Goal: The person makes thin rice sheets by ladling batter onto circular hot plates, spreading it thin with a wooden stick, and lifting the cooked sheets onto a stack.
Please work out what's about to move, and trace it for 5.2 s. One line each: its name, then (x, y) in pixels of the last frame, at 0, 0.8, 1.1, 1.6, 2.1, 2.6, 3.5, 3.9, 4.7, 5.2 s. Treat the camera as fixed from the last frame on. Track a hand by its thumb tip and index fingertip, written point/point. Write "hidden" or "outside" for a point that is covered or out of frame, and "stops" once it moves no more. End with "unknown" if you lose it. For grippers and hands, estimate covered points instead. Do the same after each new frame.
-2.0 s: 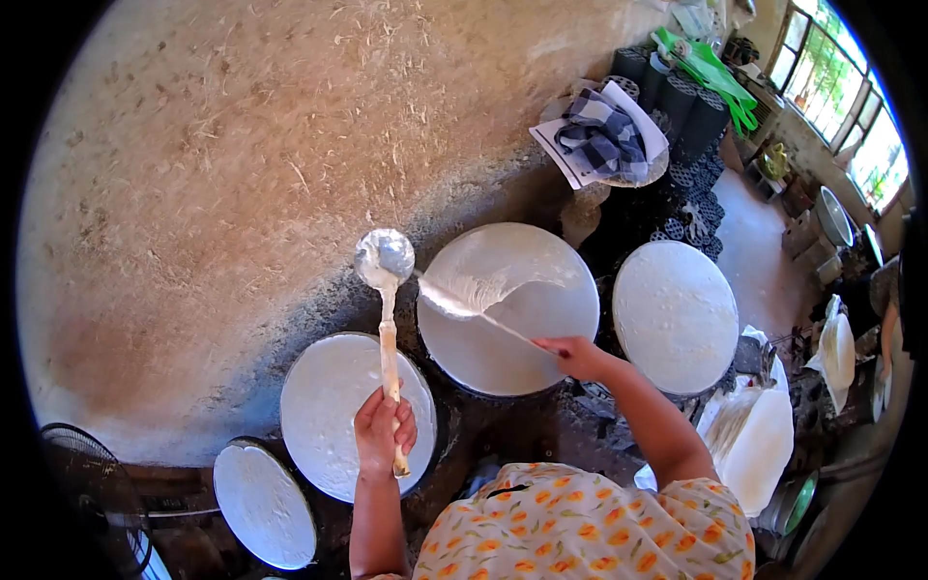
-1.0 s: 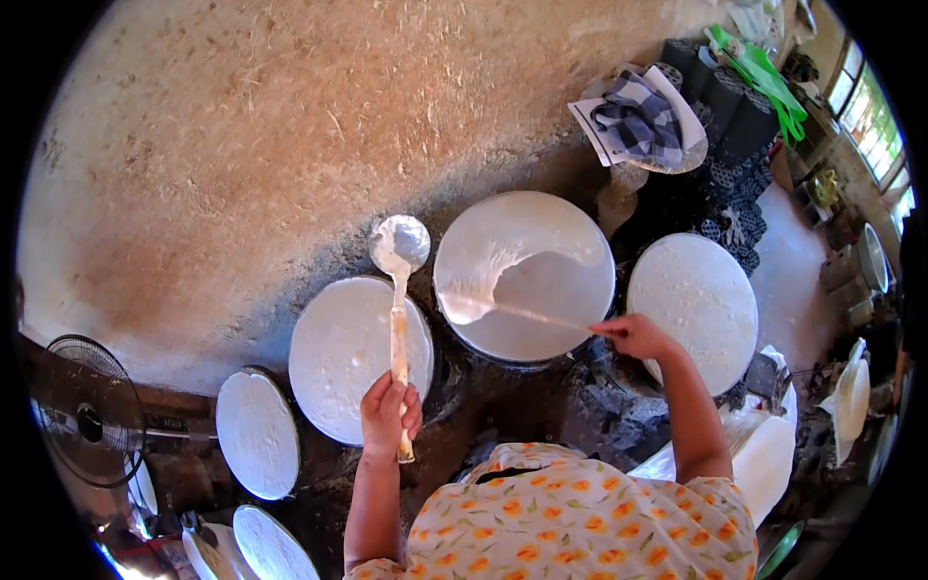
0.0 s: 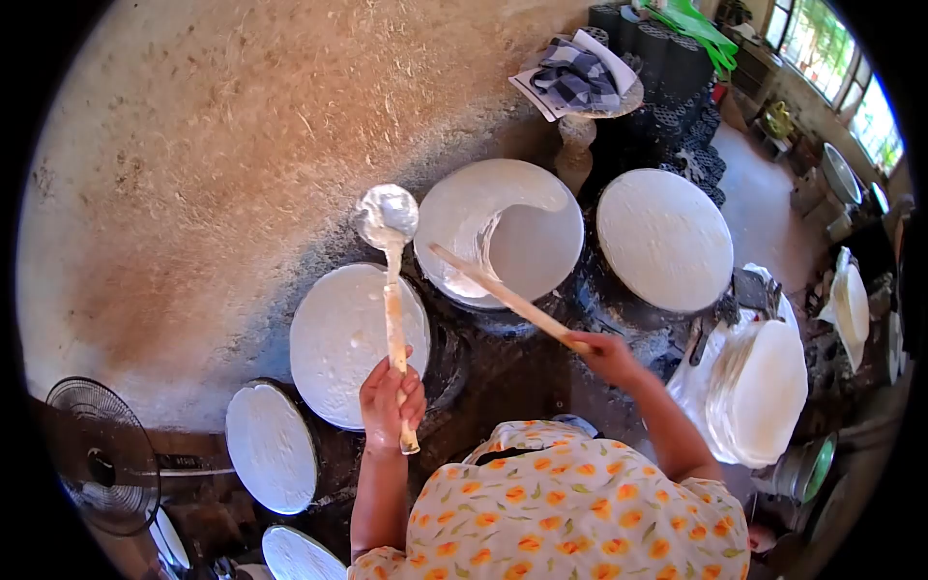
metal ladle with wooden handle: (393, 302) (321, 378) (360, 353) (447, 296) (474, 276) (460, 288) (450, 293) (446, 261) (468, 309) (361, 319)
long flat wooden stick: (510, 299) (536, 323) (570, 288) (577, 266) (563, 221) (578, 253) (534, 285) (552, 275) (518, 315) (518, 274)
left hand: (394, 368)/(410, 351) (377, 398)/(386, 400) (398, 384)/(408, 387) (425, 362)/(432, 376) (430, 368)/(440, 378) (424, 374)/(434, 382) (434, 366)/(438, 377) (413, 346)/(430, 333) (450, 359)/(457, 362) (386, 387)/(410, 375)
right hand: (585, 357)/(570, 340) (568, 403)/(560, 379) (585, 371)/(579, 345) (598, 342)/(590, 321) (593, 280)/(584, 260) (600, 306)/(591, 273) (595, 343)/(573, 317) (585, 317)/(569, 291) (559, 384)/(546, 350) (568, 355)/(556, 321)

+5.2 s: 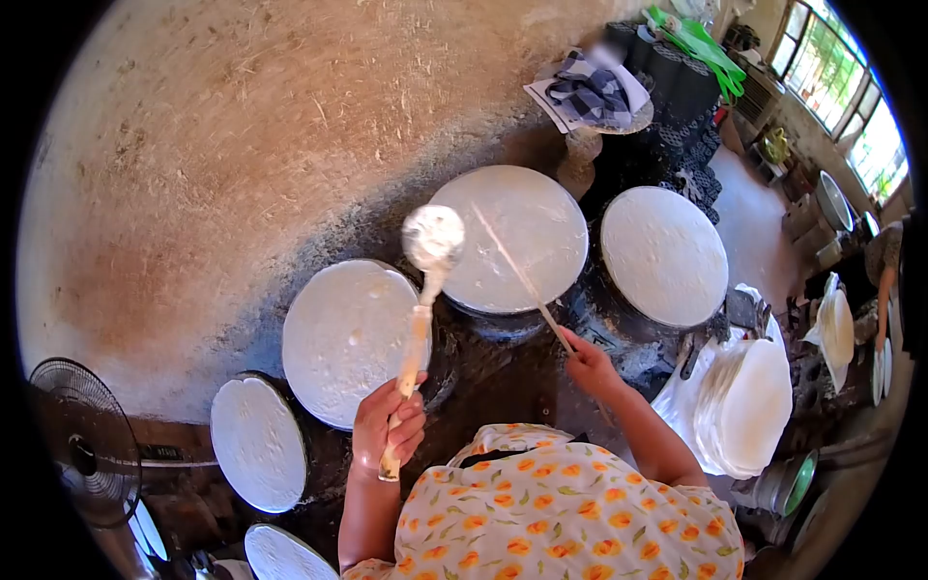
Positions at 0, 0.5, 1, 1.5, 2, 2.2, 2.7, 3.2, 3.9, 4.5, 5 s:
metal ladle with wooden handle: (420, 322) (364, 334) (225, 527) outside outside stops
long flat wooden stick: (525, 281) (515, 310) (537, 260) (397, 421) (318, 457) (349, 495) (499, 386) (507, 416) (517, 394) (659, 407) (725, 529)
round white rice sheet: (354, 342) (354, 342) (354, 342) (354, 342) (354, 342) (354, 342) (354, 342) (356, 348) (294, 323) (576, 415) (788, 417)
left hand: (398, 389)/(422, 378) (356, 390)/(375, 376) (266, 573)/(264, 548) outside outside outside (389, 541)/(389, 543) (398, 452)/(396, 445) (295, 394)/(297, 398) (602, 424)/(601, 424) (777, 387)/(774, 390)
right hand: (570, 364)/(560, 330) (588, 360)/(559, 335) (580, 294)/(553, 271) (452, 427)/(417, 417) (386, 473)/(355, 463) (423, 505)/(385, 500) (545, 436)/(528, 396) (580, 443)/(553, 421) (572, 471)/(561, 439) (648, 489)/(662, 459) (682, 556)/(703, 545)

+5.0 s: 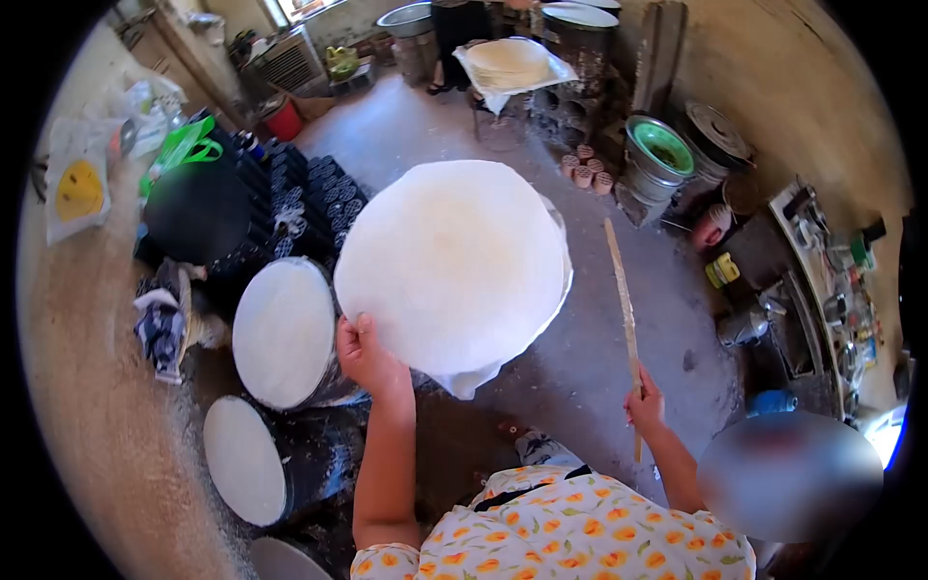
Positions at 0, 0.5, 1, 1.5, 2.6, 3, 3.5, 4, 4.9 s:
long flat wooden stick: (629, 326) (585, 298) (346, 475) outside outside outside outside outside (293, 540)
left hand: (364, 317)/(368, 321) (425, 355)/(428, 353) outside outside outside unknown
right hand: (631, 398)/(636, 362) (608, 378)/(605, 346) (432, 450)/(400, 454) (454, 578)/outside outside outside outside outside (339, 524)/(316, 528)

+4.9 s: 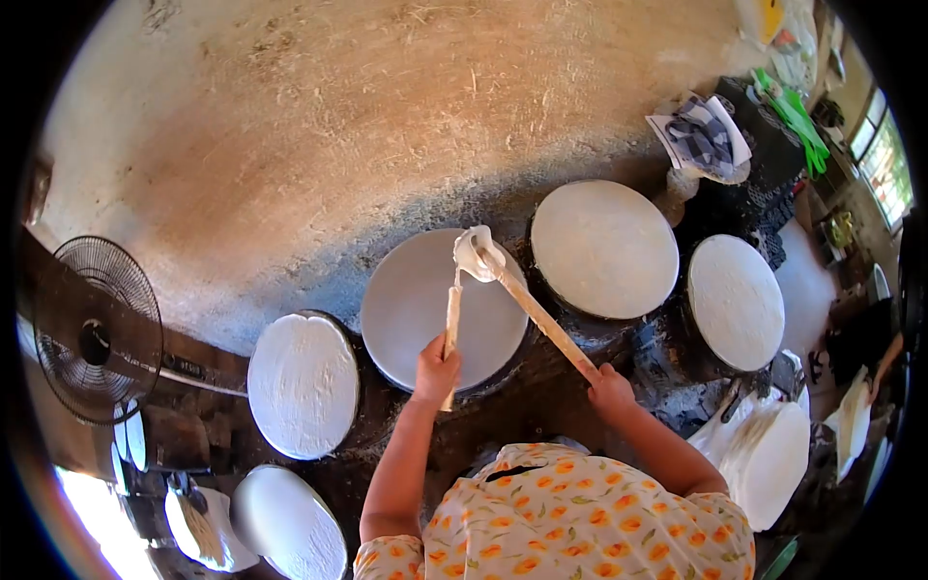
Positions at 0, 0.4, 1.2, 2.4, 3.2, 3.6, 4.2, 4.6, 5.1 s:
metal ladle with wooden handle: (454, 304) (407, 250) (371, 296) (317, 312) (325, 337) (325, 357) (341, 369) (350, 377) (381, 387)
long flat wooden stick: (541, 319) (524, 318) (473, 282) (423, 313) (446, 323) (443, 344) (434, 320) (449, 333) (486, 347)
left hand: (451, 350)/(454, 346) (381, 321)/(377, 293) (372, 344)/(380, 335) (320, 371)/(334, 355) (334, 395)/(342, 379) (340, 414)/(347, 398) (360, 427)/(365, 411) (373, 433)/(378, 418) (401, 440)/(408, 425)
right hand: (592, 391)/(580, 362) (577, 413)/(568, 383) (511, 350)/(504, 320) (479, 364)/(460, 341) (509, 350)/(487, 334) (524, 344)/(495, 333) (520, 327)/(491, 319) (534, 330)/(503, 326) (567, 349)/(542, 342)

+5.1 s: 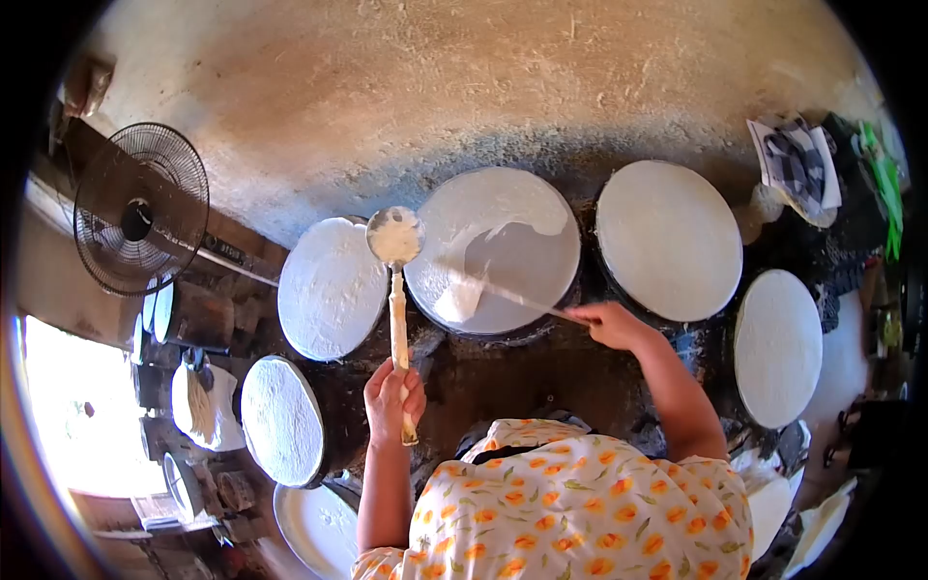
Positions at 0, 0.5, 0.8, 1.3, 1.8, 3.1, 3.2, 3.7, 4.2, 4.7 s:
metal ladle with wooden handle: (397, 309) (345, 342) (324, 365) (347, 356) (377, 321) (382, 328) (391, 330) (399, 336) (397, 321) (396, 367)
long flat wooden stick: (519, 299) (484, 344) (509, 348) (547, 330) (555, 318) (574, 278) (535, 282) (491, 306) (491, 311) (472, 323)
left hand: (400, 367)/(412, 354) (349, 393)/(362, 380) (332, 409)/(343, 405) (349, 403)/(359, 401) (372, 377)/(384, 368) (380, 388)/(391, 376) (385, 387)/(396, 380) (391, 387)/(396, 400) (396, 366)/(399, 375) (391, 396)/(401, 398)
right hand: (598, 329)/(576, 313) (541, 405)/(523, 383) (537, 423)/(529, 394) (569, 418)/(559, 387) (585, 399)/(573, 372) (585, 340)/(581, 306) (559, 346)/(550, 315) (534, 370)/(521, 339) (554, 365)/(534, 339) (521, 405)/(508, 372)

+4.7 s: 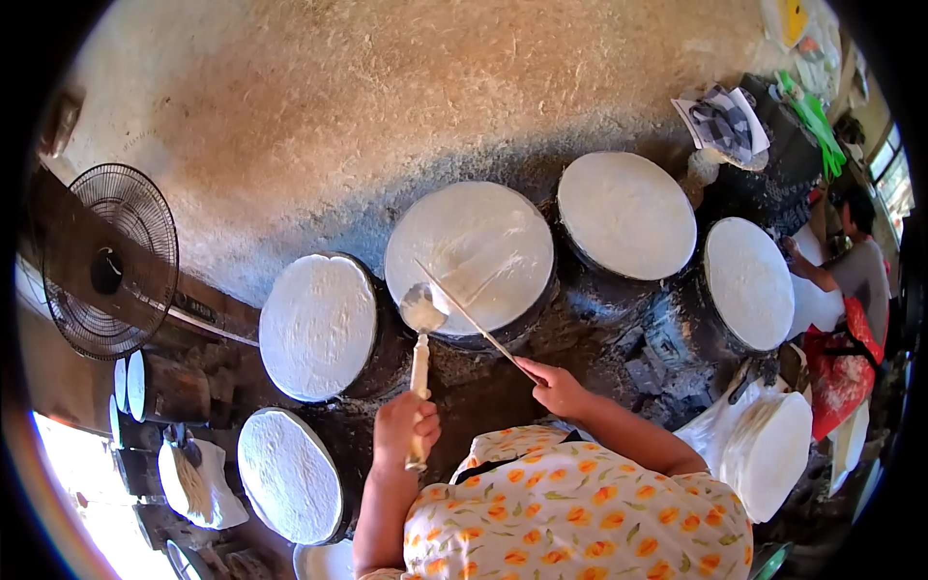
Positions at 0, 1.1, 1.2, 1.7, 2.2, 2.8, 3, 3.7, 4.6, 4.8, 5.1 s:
metal ladle with wooden handle: (420, 362) (259, 408) (237, 463) outside (395, 579) (390, 575) stops
long flat wooden stick: (473, 320) (551, 264) (487, 292) (350, 332) (327, 408) (330, 334) (310, 341) (390, 340) (367, 353) (336, 365) (315, 365)
left hand: (417, 400)/(428, 399) (284, 486)/(295, 448) (275, 527)/(276, 489) outside (401, 579)/(404, 575) (410, 560)/(415, 557) (415, 562)/(421, 555) (395, 520)/(399, 517) (392, 477)/(393, 465) (360, 478)/(365, 464) (308, 466)/(311, 452)
right hand: (539, 386)/(519, 358) (571, 323)/(556, 291) (554, 336)/(529, 312) (423, 355)/(390, 338) (404, 428)/(367, 415) (386, 349)/(359, 340) (369, 353)/(343, 347) (460, 390)/(433, 367) (451, 375)/(420, 362) (403, 374)/(371, 368) (398, 387)/(367, 375)

